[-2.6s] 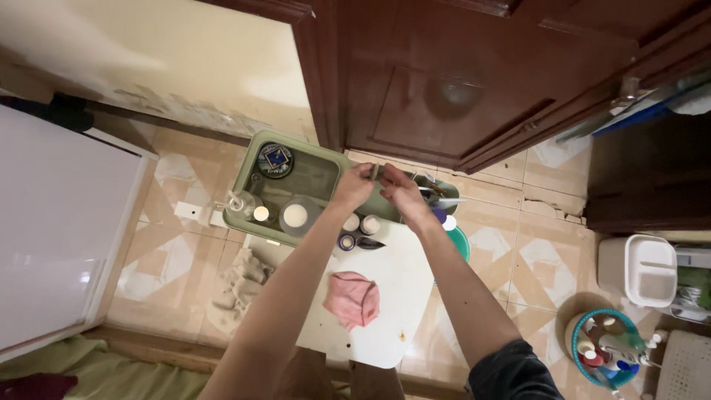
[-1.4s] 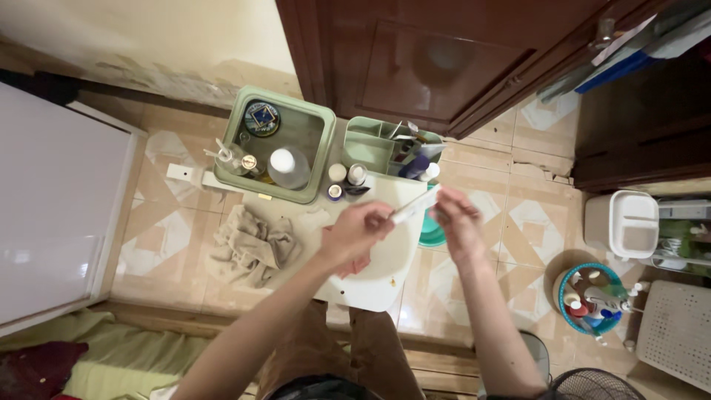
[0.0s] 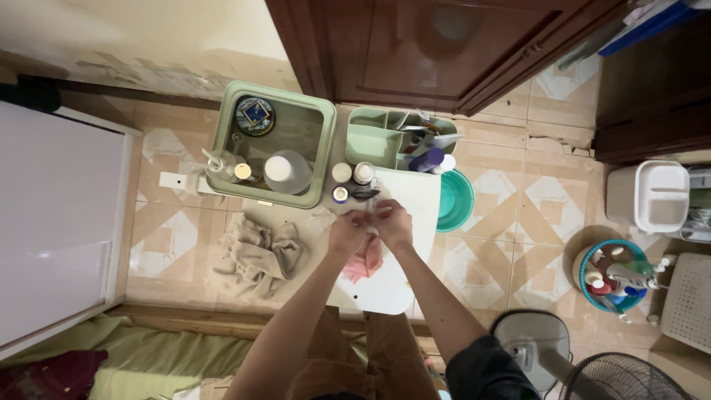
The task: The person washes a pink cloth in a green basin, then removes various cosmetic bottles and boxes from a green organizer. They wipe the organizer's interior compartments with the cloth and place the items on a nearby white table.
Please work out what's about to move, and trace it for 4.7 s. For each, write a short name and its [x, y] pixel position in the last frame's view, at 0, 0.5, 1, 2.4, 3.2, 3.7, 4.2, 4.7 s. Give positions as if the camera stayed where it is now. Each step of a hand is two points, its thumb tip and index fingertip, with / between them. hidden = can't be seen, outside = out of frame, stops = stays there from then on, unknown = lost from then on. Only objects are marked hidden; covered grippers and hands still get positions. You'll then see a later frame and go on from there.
slim whitish-grey tube: [370, 207] [377, 205] [380, 202] [379, 185] stops
small white tube with blue print: hidden hidden hidden hidden [411, 88] [426, 191] [405, 189] [391, 188]
white tube with light blue label: hidden hidden hidden hidden [462, 105] [455, 202] [417, 216] [406, 194]
left hand: [364, 222]/[366, 217] [368, 223]/[370, 212] [366, 226]/[372, 213] [402, 116]/[396, 109] [386, 81]/[388, 84] [417, 181]/[424, 180] [396, 186]/[397, 182] [386, 220]/[388, 207]
right hand: [368, 219]/[380, 208] [380, 216]/[385, 205] [380, 214]/[380, 204] [417, 128]/[414, 122] [491, 85]/[484, 85] [465, 178]/[458, 176] [425, 196]/[419, 201] [418, 186]/[421, 180]

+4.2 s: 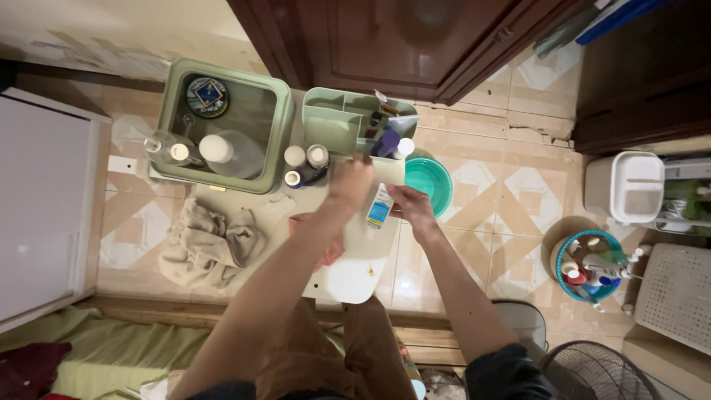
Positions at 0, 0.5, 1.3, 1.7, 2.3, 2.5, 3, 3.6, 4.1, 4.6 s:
small white tube with blue print: [367, 181] [357, 179] [349, 179] stops
white tube with light blue label: [380, 208] [371, 185] [363, 183] stops
long white tube with blue lettering: hidden hidden hidden hidden [385, 103] [386, 100] [362, 75] [366, 74] [403, 145] [388, 204]
small orange and white tube: [384, 103] [384, 103] [384, 103] hidden hidden hidden hidden [393, 77] [489, 155] [410, 216]
left hand: [362, 177]/[364, 173] [352, 212]/[355, 199] [374, 174]/[380, 165] [372, 84]/[380, 79] [383, 99]/[385, 98] [384, 97]/[383, 95] [344, 59]/[345, 60] [332, 44]/[342, 56] [392, 115]/[397, 119] [390, 179]/[390, 185]
right hand: [391, 188]/[386, 192] [385, 177]/[390, 171] [401, 173]/[400, 168] [417, 99]/[418, 92] [398, 112]/[396, 104] [399, 108]/[398, 104] [393, 112]/[394, 103] [407, 88]/[403, 82] [499, 127]/[488, 131] [399, 205]/[396, 203]

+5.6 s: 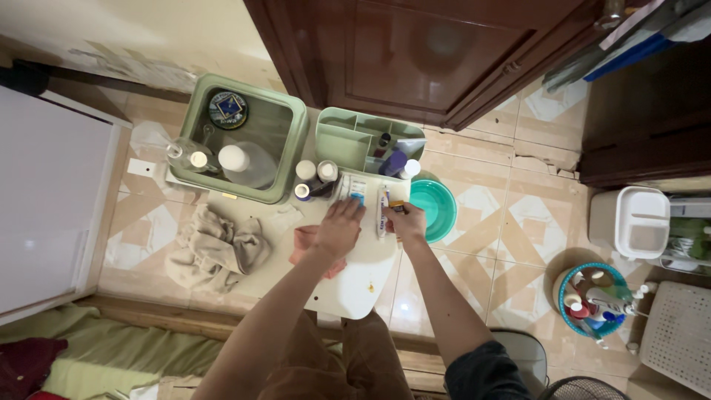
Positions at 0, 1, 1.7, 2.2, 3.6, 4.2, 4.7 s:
small orange and white tube: [398, 217] [402, 215] [386, 209] hidden [379, 209] stops
tall purple bottle: [393, 163] [393, 163] [393, 163] [393, 163] [401, 183] [365, 210] [357, 237]
left hand: [358, 231]/[362, 208] [367, 232]/[371, 218] [367, 237]/[374, 217] [386, 192]/[384, 173] [393, 144]/[393, 152] [378, 190]/[369, 168] [323, 269]/[329, 252]
right hand: [383, 209]/[388, 213] [400, 210]/[405, 204] [390, 219]/[395, 208] [417, 189]/[427, 181] [419, 174]/[407, 172] [375, 226]/[366, 199] [356, 249]/[360, 230]

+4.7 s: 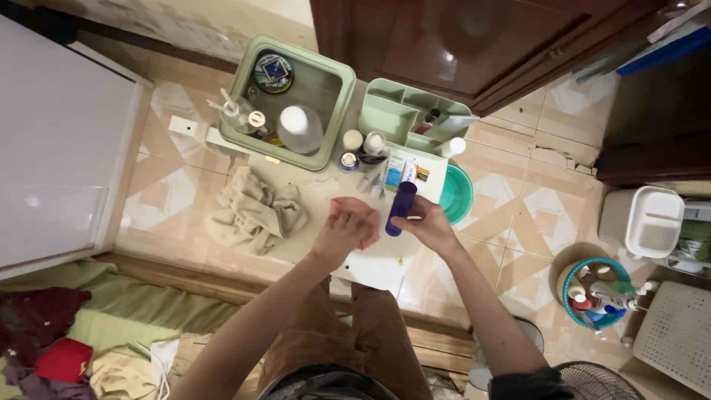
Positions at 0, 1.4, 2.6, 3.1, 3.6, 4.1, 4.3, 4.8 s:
tall purple bottle: [400, 208] [349, 203] [354, 187] [354, 187] [354, 187] [354, 187] [352, 187] [337, 181]
white bottle with colorful logo: [451, 148] [451, 148] [466, 147] [471, 166] [453, 180] [389, 192] [369, 190] [353, 189]
pink cloth: [354, 219] [334, 230] stops
left hand: [357, 240]/[365, 223] [310, 210]/[314, 200] [446, 167]/[459, 140] [451, 168]/[457, 165] [444, 202]/[439, 176] [354, 203]/[357, 175] [353, 198]/[356, 174] [340, 192]/[341, 170]
right hand: [394, 221]/[397, 203] [341, 213]/[348, 189] [464, 147]/[477, 141] [500, 162]/[487, 136] [466, 177]/[464, 154] [390, 203]/[395, 179] [366, 202]/[366, 179] [350, 200]/[353, 177]

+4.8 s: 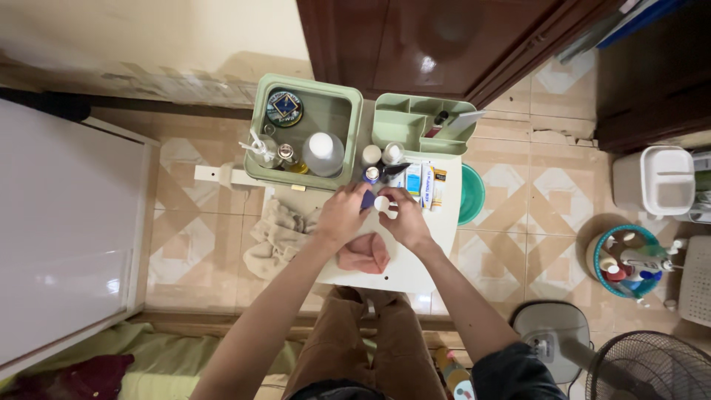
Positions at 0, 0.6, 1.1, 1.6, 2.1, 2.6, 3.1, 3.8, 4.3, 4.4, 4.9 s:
wide grey squeeze tube: [462, 122] [462, 122] [469, 110] [469, 113] [470, 127] [460, 159] [403, 208] [367, 209] hidden hidden hidden
small dark red bottle with black cap: [437, 124] [437, 124] [437, 124] [437, 124] [437, 124] [437, 124] [437, 124] [437, 124] [437, 124] [437, 124] [445, 108]
left hand: [371, 210]/[368, 189] [406, 188]/[408, 163] [459, 121]/[460, 87] [463, 114]/[467, 105] [466, 134]/[463, 122] [448, 170]/[450, 150] [397, 219]/[397, 200] [362, 215]/[359, 202] [385, 202]/[386, 187] [420, 177]/[423, 166] [440, 114]/[441, 104]
right hand: [381, 216]/[380, 194] [456, 164]/[467, 145] [473, 118]/[483, 89] [471, 117]/[470, 108] [470, 135]/[472, 126] [453, 173]/[458, 151] [403, 220]/[405, 205] [376, 217]/[379, 208] [420, 203]/[422, 196] [444, 181]/[446, 176] [442, 127]/[450, 107]

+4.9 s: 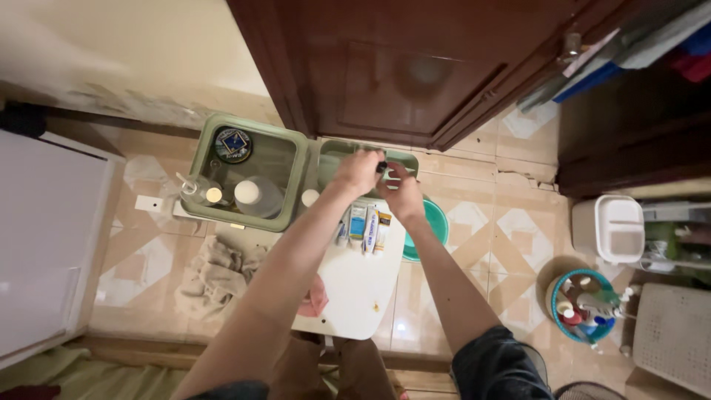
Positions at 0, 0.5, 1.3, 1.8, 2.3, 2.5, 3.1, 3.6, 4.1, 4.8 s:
small dark red bottle with black cap: [381, 169] [389, 171] [359, 256] [342, 263] [325, 269] [325, 269] [325, 269] hidden hidden hidden
pink cloth: [313, 297] [313, 297] [313, 297] [313, 297] [315, 299] [316, 300] [371, 296] [466, 279] [435, 262] [420, 244]
left hand: [376, 174]/[378, 165] [386, 173]/[387, 164] [353, 266]/[359, 252] [327, 282]/[335, 270] [318, 302]/[332, 289] [309, 312]/[317, 304] [369, 286]/[369, 271] [448, 256]/[460, 260] [431, 257]/[422, 244] [421, 243]/[422, 239]
right hand: [380, 186]/[388, 167] [383, 184]/[388, 163] [354, 266]/[356, 250] [333, 275]/[337, 257] [345, 277]/[348, 255] [359, 275]/[362, 257] [372, 289]/[369, 278] [498, 271]/[486, 263] [452, 258]/[449, 254] [430, 241]/[427, 236]

